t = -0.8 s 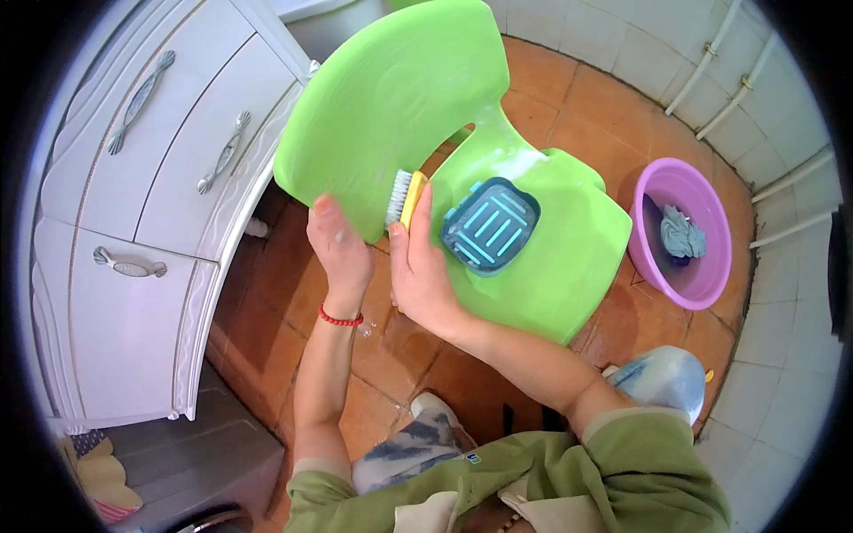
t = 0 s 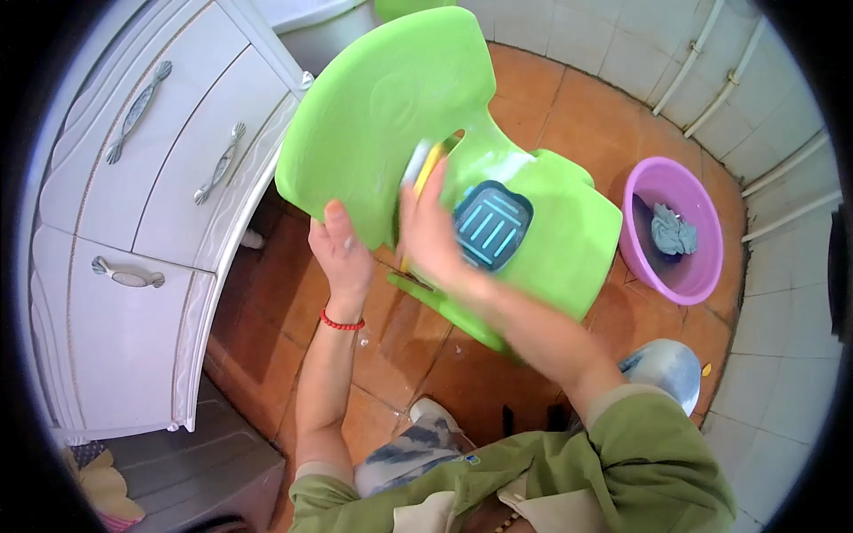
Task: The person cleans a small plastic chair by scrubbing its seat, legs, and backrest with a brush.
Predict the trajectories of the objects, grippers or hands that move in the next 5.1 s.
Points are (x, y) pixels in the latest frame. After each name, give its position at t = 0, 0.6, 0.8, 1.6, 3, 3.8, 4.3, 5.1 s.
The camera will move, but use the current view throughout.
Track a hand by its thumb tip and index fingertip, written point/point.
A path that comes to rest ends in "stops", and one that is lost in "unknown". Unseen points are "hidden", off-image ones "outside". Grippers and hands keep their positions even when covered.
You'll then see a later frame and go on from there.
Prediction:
green plastic chair: (453, 167) (435, 168) (434, 167) (426, 178) (426, 178) (426, 178) (426, 178) (397, 198)
yellow scrub brush: (425, 171) (473, 113) (453, 137) (493, 165) (480, 119) (463, 161) (436, 81) (411, 107)
blue soap dish: (489, 225) (489, 225) (489, 225) (489, 225) (499, 219) (510, 234) (506, 210) (506, 210)
left hand: (326, 204)/(348, 182) (340, 200)/(343, 180) (344, 196)/(352, 180) (377, 250)/(325, 253) (491, 337)/(498, 278) (480, 334)/(483, 284) (285, 197)/(238, 177) (284, 249)/(285, 219)
right hand: (411, 192)/(451, 164) (449, 121)/(493, 115) (437, 152)/(478, 133) (504, 181)/(493, 144) (499, 138)/(486, 99) (481, 169)/(460, 142) (438, 108)/(449, 67) (396, 135)/(418, 121)

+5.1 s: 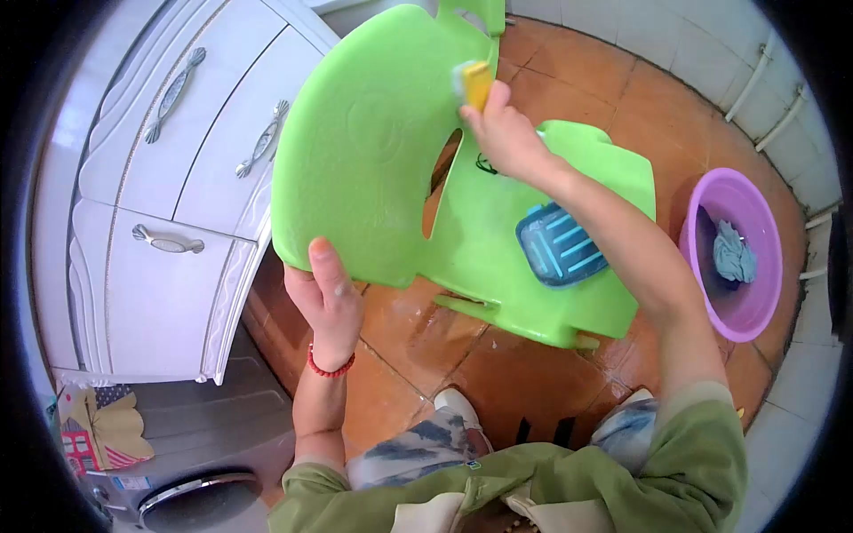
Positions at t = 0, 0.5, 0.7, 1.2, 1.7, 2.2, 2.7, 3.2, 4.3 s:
green plastic chair: (453, 187) (449, 187) (455, 168) (452, 186) (455, 178) (452, 185) (451, 195) (458, 188) (463, 175)
yellow scrub brush: (473, 85) (439, 86) (367, 180) (339, 222) (350, 184) (407, 73) (376, 82) (413, 128) (384, 109)
left hand: (312, 244)/(319, 207) (308, 233)/(313, 207) (244, 170)/(250, 165) (295, 119)/(287, 109) (291, 114)/(295, 104) (288, 115)/(295, 103) (287, 114)/(296, 107) (305, 114)/(306, 104) (307, 112)/(306, 101)
right hand: (455, 115)/(481, 102) (421, 124)/(446, 114) (377, 219)/(401, 193) (356, 260)/(382, 222) (360, 218)/(392, 188) (383, 101)/(417, 100) (363, 116)/(400, 107) (398, 143)/(425, 153) (381, 135)/(416, 128)

